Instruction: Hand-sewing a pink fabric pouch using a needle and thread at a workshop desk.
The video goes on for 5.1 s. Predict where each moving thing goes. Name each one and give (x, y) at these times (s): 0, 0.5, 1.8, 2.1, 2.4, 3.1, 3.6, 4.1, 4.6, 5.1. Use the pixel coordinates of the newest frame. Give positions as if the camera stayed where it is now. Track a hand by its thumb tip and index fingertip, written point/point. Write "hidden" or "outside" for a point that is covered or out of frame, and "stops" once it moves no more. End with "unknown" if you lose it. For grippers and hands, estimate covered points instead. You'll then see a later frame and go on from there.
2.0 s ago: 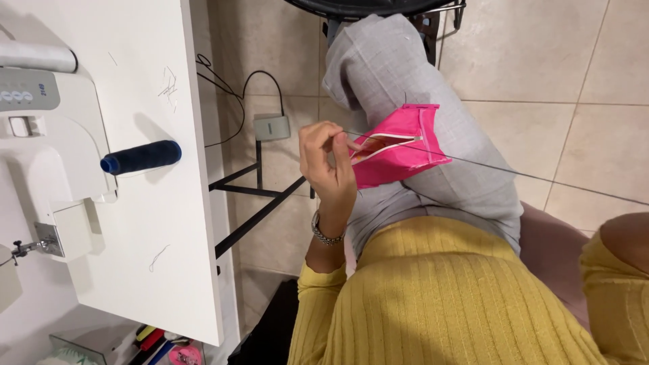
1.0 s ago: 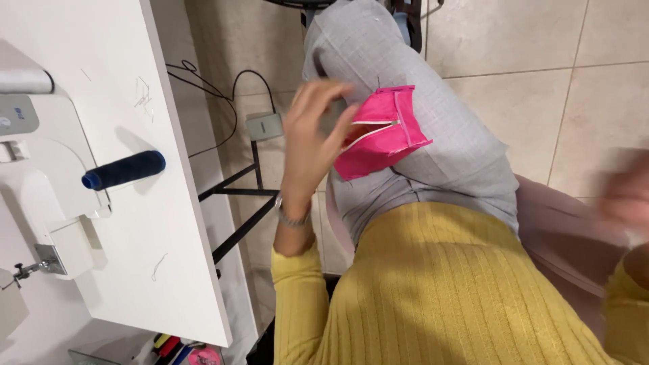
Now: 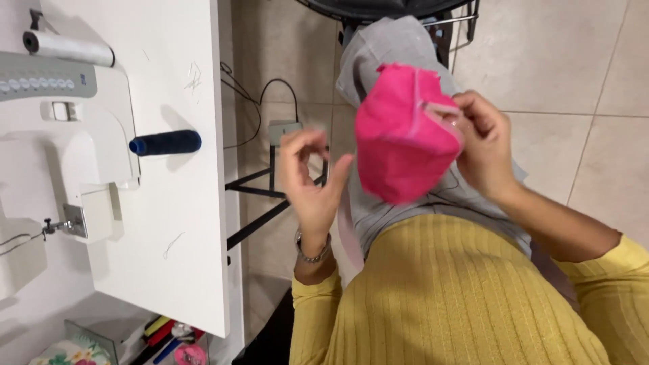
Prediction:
pink zippered fabric pouch: (408, 134) (446, 163) (426, 141) (424, 144) (421, 144) (423, 147) (417, 143) (426, 143) (417, 147) (413, 144)
left hand: (353, 158)/(331, 142) (389, 129)/(377, 98) (424, 104)/(430, 97) (430, 113)/(426, 103) (423, 111)/(417, 110) (423, 117)/(419, 117) (409, 117)/(401, 102) (415, 113)/(411, 108) (400, 123)/(404, 116) (403, 120)/(400, 110)
right hand: (439, 120)/(440, 117) (461, 105)/(449, 112) (437, 107)/(443, 106) (433, 107)/(443, 107) (442, 105)/(441, 116) (430, 122)/(432, 118) (438, 109)/(441, 107) (415, 124)/(417, 115) (409, 124)/(409, 122) (407, 121)/(407, 116)

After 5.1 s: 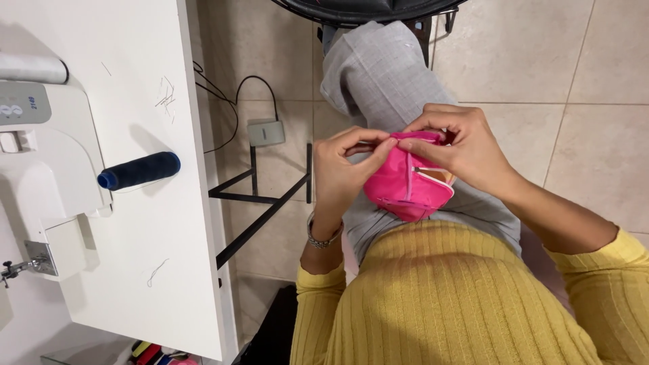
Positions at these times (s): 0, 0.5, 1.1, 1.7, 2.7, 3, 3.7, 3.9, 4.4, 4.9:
pink zippered fabric pouch: (410, 176) (409, 174) (399, 170) (392, 172) (393, 172) (394, 170) (392, 177) (393, 177) (395, 183) (395, 190)
left hand: (397, 146)/(393, 135) (394, 144)/(392, 134) (393, 141)/(391, 136) (382, 143)/(382, 135) (380, 144)/(382, 139) (378, 142)/(377, 136) (372, 151)/(375, 149) (374, 151)/(375, 150) (380, 153)/(382, 152) (384, 158)/(389, 160)
right hand: (401, 147)/(400, 142) (404, 141)/(404, 135) (395, 126)/(396, 123) (383, 137)/(384, 134) (393, 148)/(394, 140) (393, 140)/(396, 133) (395, 133)/(382, 135) (395, 128)/(384, 129) (393, 128)/(391, 136) (397, 136)/(392, 144)

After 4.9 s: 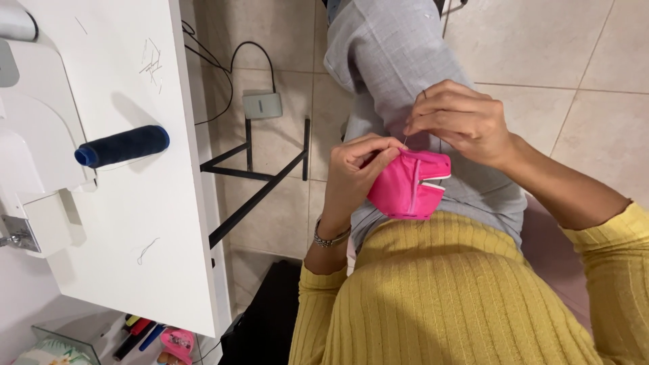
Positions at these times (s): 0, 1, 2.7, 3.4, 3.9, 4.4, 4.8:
pink zippered fabric pouch: (409, 182) (411, 178) (403, 155) (401, 155) (396, 152) (403, 157) (403, 159)
sewing needle with dark thread: (406, 139) (408, 132) (441, 143) (438, 139) (435, 136) (408, 147) (407, 145)
left hand: (399, 147)/(404, 150) (403, 143)/(408, 143) (381, 134)/(383, 128) (377, 124)/(386, 119) (384, 123)/(385, 125) (391, 128)/(391, 128) (390, 130)/(392, 130)
right hand: (415, 124)/(408, 133) (416, 115)/(414, 123) (491, 96)/(480, 103) (402, 127)/(403, 120) (455, 109)/(444, 108) (416, 155)/(422, 155) (415, 148)/(420, 151)

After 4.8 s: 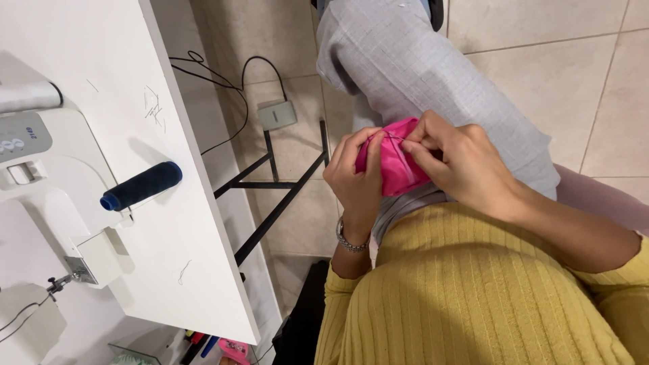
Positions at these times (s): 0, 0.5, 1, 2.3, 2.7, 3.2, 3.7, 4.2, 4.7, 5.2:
pink zippered fabric pouch: (396, 159) (398, 158) (397, 159) (411, 164) (408, 171) (410, 169) (412, 171) (407, 169) (438, 178) (437, 172)
sewing needle with dark thread: (398, 145) (399, 144) (399, 146) (411, 109) (392, 101) (422, 81) (446, 64) (424, 82) (432, 107) (436, 94)
left hand: (378, 132)/(380, 131) (379, 132)/(381, 131) (380, 132)/(382, 131) (385, 140)/(388, 139) (384, 142)/(387, 144) (384, 145)/(387, 143) (387, 148)/(390, 147) (376, 142)/(381, 143) (401, 142)/(406, 128) (435, 127)/(432, 115)
right hand: (406, 147)/(411, 148) (410, 149)/(413, 151) (408, 150)/(412, 150) (408, 87)/(417, 89) (401, 83)/(393, 83) unknown

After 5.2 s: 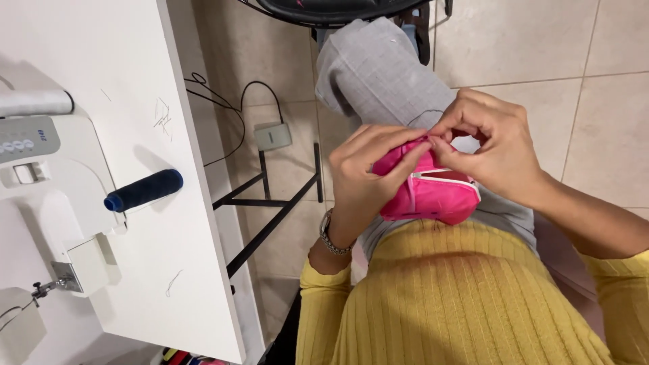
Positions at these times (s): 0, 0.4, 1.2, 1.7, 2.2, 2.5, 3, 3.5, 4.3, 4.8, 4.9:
pink zippered fabric pouch: (428, 185) (432, 183) (428, 176) (423, 186) (423, 190) (422, 189) (423, 190) (423, 199) (423, 192) (419, 179) (418, 180)
sewing needle with dark thread: (428, 115) (426, 106) (432, 109) (428, 118) (420, 124) (418, 146) (423, 145) (424, 157) (412, 159) hidden hidden
left hand: (427, 143)/(424, 132) (423, 140)/(421, 132) (381, 125)/(392, 119) (416, 155)/(413, 146) (414, 159)/(412, 153) (413, 157)/(410, 154) (413, 157)/(412, 154) (418, 168)/(421, 163) (413, 155)/(415, 151) (401, 144)/(399, 140) (400, 143)/(398, 138)
right hand: (427, 137)/(432, 137) (427, 132)/(432, 134) (434, 133)/(433, 132) (426, 146)/(430, 137) (441, 122)/(437, 116) (428, 140)/(417, 138) (432, 133)/(426, 130) (429, 143)/(423, 147) (412, 176)/(408, 162) unknown

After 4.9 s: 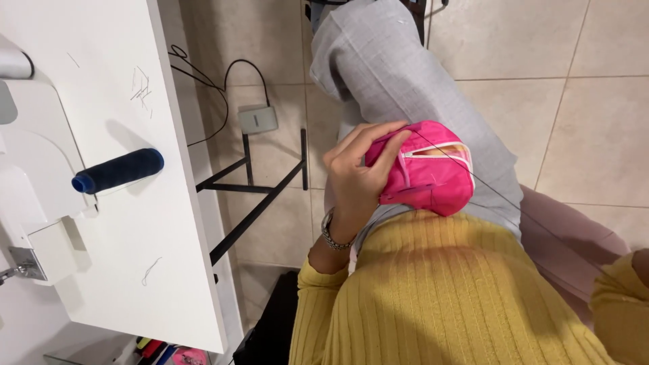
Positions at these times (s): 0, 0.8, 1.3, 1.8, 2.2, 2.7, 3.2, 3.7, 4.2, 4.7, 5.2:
pink zippered fabric pouch: (424, 168) (428, 173) (427, 177) (426, 178) (427, 179) (423, 184) (427, 185) (429, 181) (437, 183) stops
sewing needle with dark thread: hidden hidden (420, 136) (423, 156) (421, 151) (420, 157) (423, 160) (426, 163) (438, 173) (440, 177) (431, 182)
left hand: (407, 130)/(405, 125) (406, 138)/(408, 130) (409, 137)/(408, 130) (403, 137)/(404, 136) (409, 141)/(407, 139) (415, 149)/(412, 148) (419, 149)/(420, 148) (418, 147)/(416, 145) (432, 163)/(431, 160) (437, 170)/(436, 164) (428, 161)/(430, 159)

